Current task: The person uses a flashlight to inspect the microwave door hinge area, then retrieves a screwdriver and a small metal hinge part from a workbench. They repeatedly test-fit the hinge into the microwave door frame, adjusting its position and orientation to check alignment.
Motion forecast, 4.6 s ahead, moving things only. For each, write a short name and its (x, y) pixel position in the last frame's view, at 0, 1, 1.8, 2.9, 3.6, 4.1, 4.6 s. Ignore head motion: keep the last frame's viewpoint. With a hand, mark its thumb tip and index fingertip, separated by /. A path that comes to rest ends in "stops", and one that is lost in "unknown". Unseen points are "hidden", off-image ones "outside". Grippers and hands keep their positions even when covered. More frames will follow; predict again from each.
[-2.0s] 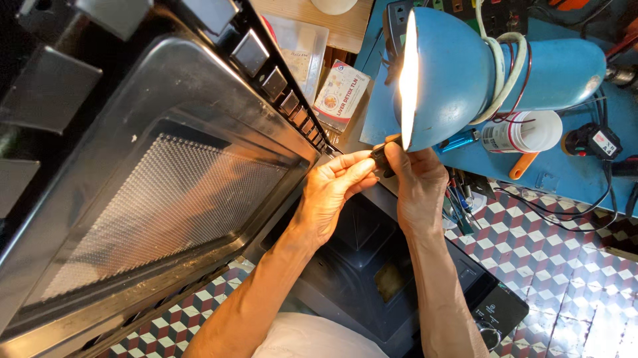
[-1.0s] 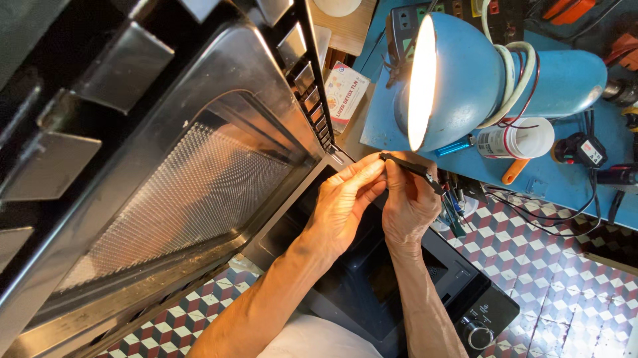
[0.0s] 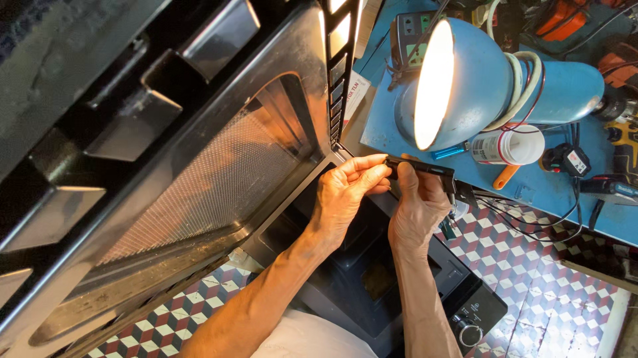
black plastic door latch with two hooks: (420, 167) (388, 168) (385, 189) (389, 194) (400, 212) (396, 218) (392, 210)
left hand: (381, 169)/(387, 159) (346, 184)/(357, 182) (347, 203)/(352, 193) (347, 210)/(349, 200) (359, 218)/(358, 204) (361, 213)/(364, 201) (351, 209)/(349, 196)
right hand: (407, 168)/(408, 163) (379, 172)/(375, 175) (375, 191)/(372, 198) (376, 197)/(372, 199) (391, 217)/(391, 208) (392, 222)/(393, 214) (382, 211)/(384, 207)

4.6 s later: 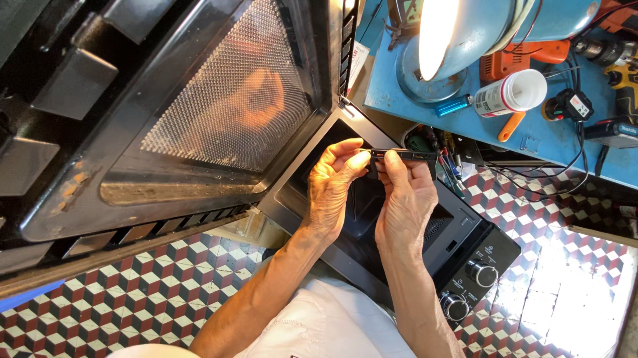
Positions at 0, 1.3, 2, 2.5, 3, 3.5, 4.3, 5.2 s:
black plastic door latch with two hooks: (403, 154) (390, 149) (387, 151) (384, 152) (383, 155) (387, 156) (383, 159) (392, 185)
left hand: (362, 157)/(360, 147) (354, 161)/(357, 153) (355, 150)/(353, 154) (348, 150)/(347, 149) (346, 158)/(344, 151) (350, 159)/(344, 154) (351, 164)/(337, 146) (350, 203)/(344, 188)
right hand: (393, 156)/(394, 153) (389, 152)/(391, 136) (393, 145)/(392, 146) (389, 145)/(392, 147) (387, 147)/(391, 148) (392, 150)/(395, 149) (391, 152)/(389, 152) (377, 190)/(374, 175)

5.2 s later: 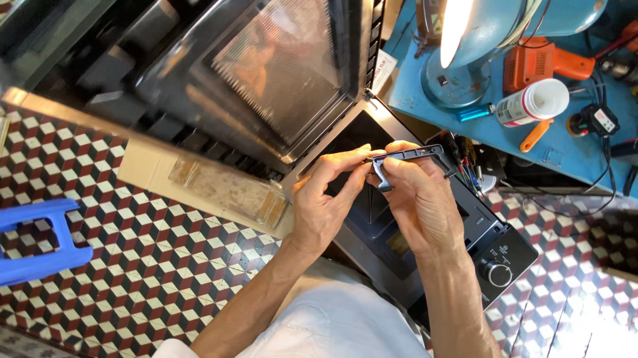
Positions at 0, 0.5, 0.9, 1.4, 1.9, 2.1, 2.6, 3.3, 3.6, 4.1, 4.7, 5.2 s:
black plastic door latch with two hooks: (407, 154) (409, 211) (402, 201) (398, 175) (420, 189) (444, 198) (489, 227) (483, 215) (475, 211) (469, 208) (423, 110) (412, 98)
left hand: (366, 168)/(363, 150) (357, 232)/(355, 232) (348, 225)/(343, 213) (343, 196)/(347, 184) (369, 218)/(368, 207) (389, 224)/(388, 211) (453, 268)/(450, 261) (443, 261)/(440, 254) (444, 257)/(439, 251) (438, 245)/(439, 248) (389, 132)/(387, 126) (390, 121)/(384, 112)
right hand: (392, 160)/(391, 148) (389, 211)/(385, 199) (377, 211)/(378, 193) (378, 185)/(376, 171) (412, 195)/(407, 187) (432, 207)/(428, 197) (490, 224)/(471, 216) (499, 206)/(475, 205) (488, 206)/(464, 208) (479, 197)/(465, 189) (435, 98)/(420, 97) (432, 79)/(405, 79)

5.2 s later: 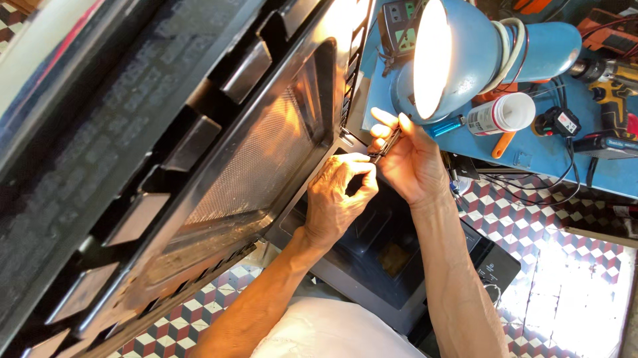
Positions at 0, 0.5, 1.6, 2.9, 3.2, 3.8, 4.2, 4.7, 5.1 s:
black plastic door latch with two hooks: (391, 140) (397, 141) (396, 178) (373, 202) stops
left hand: (371, 171)/(365, 166) (378, 172)/(373, 166) (357, 200)/(357, 199) (335, 219)/(343, 205) (341, 216)/(342, 206) (337, 217)/(334, 201) (340, 217)/(336, 202) (349, 224)/(342, 207) (337, 213)/(334, 200)
right hand: (407, 116)/(379, 113) (413, 120)/(380, 114) (409, 164)/(392, 160) (373, 195)/(372, 183) (375, 200)/(376, 192) (380, 197)/(378, 197) (381, 197)/(374, 195) (381, 197)/(371, 192) (382, 202)/(374, 190)

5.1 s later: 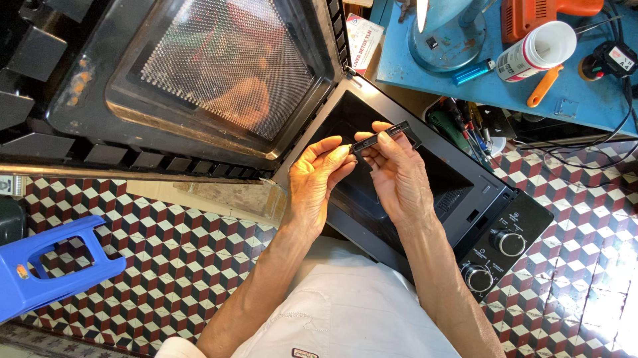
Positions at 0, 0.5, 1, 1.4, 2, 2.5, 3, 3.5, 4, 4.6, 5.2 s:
black plastic door latch with two hooks: (380, 137) (381, 136) (382, 136) (382, 138) (383, 139) (378, 141) (363, 128) (275, 107) (227, 33) (230, 81) (230, 109)
left hand: (340, 150)/(339, 140) (342, 152)/(340, 141) (349, 158)/(347, 143) (346, 157)/(350, 143) (345, 158)/(351, 149) (345, 162)/(352, 158) (333, 163)/(332, 151) (235, 201)/(199, 186) (182, 166)/(131, 133) (166, 199)/(126, 184) (178, 222)/(141, 194)
right hand: (385, 136)/(378, 126) (384, 139)/(380, 126) (386, 137)/(380, 131) (385, 133)/(382, 138) (386, 132)/(384, 138) (380, 135)/(379, 137) (365, 123)/(356, 120) (268, 139)/(251, 119) (217, 87)/(200, 55) (219, 119)/(212, 111) (218, 147)/(196, 117)

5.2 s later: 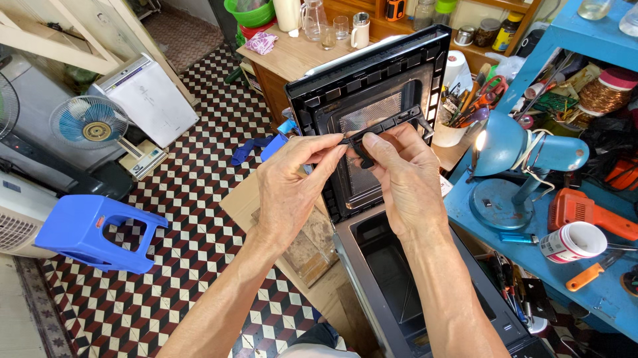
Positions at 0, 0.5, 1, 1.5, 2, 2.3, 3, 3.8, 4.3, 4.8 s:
black plastic door latch with two hooks: (386, 124) (386, 135) (384, 165) (378, 175) (386, 186) (391, 187) (409, 195) (430, 196) (444, 201) (451, 218)
left hand: (340, 155)/(341, 136) (344, 156)/(345, 143) (344, 169)/(351, 165) (344, 192)/(345, 180) (349, 199)/(352, 191) (355, 205)/(358, 198) (376, 209)/(379, 197) (400, 207)/(406, 205) (404, 207)/(408, 200) (411, 211)/(416, 214)
right hand: (371, 137)/(370, 125) (364, 147)/(366, 138) (367, 172)/(369, 159) (369, 184)/(369, 176) (368, 194)/(372, 186) (375, 196)/(379, 190) (403, 201)/(401, 197) (424, 203)/(420, 203) (430, 207)/(429, 202) (428, 213)/(431, 206)

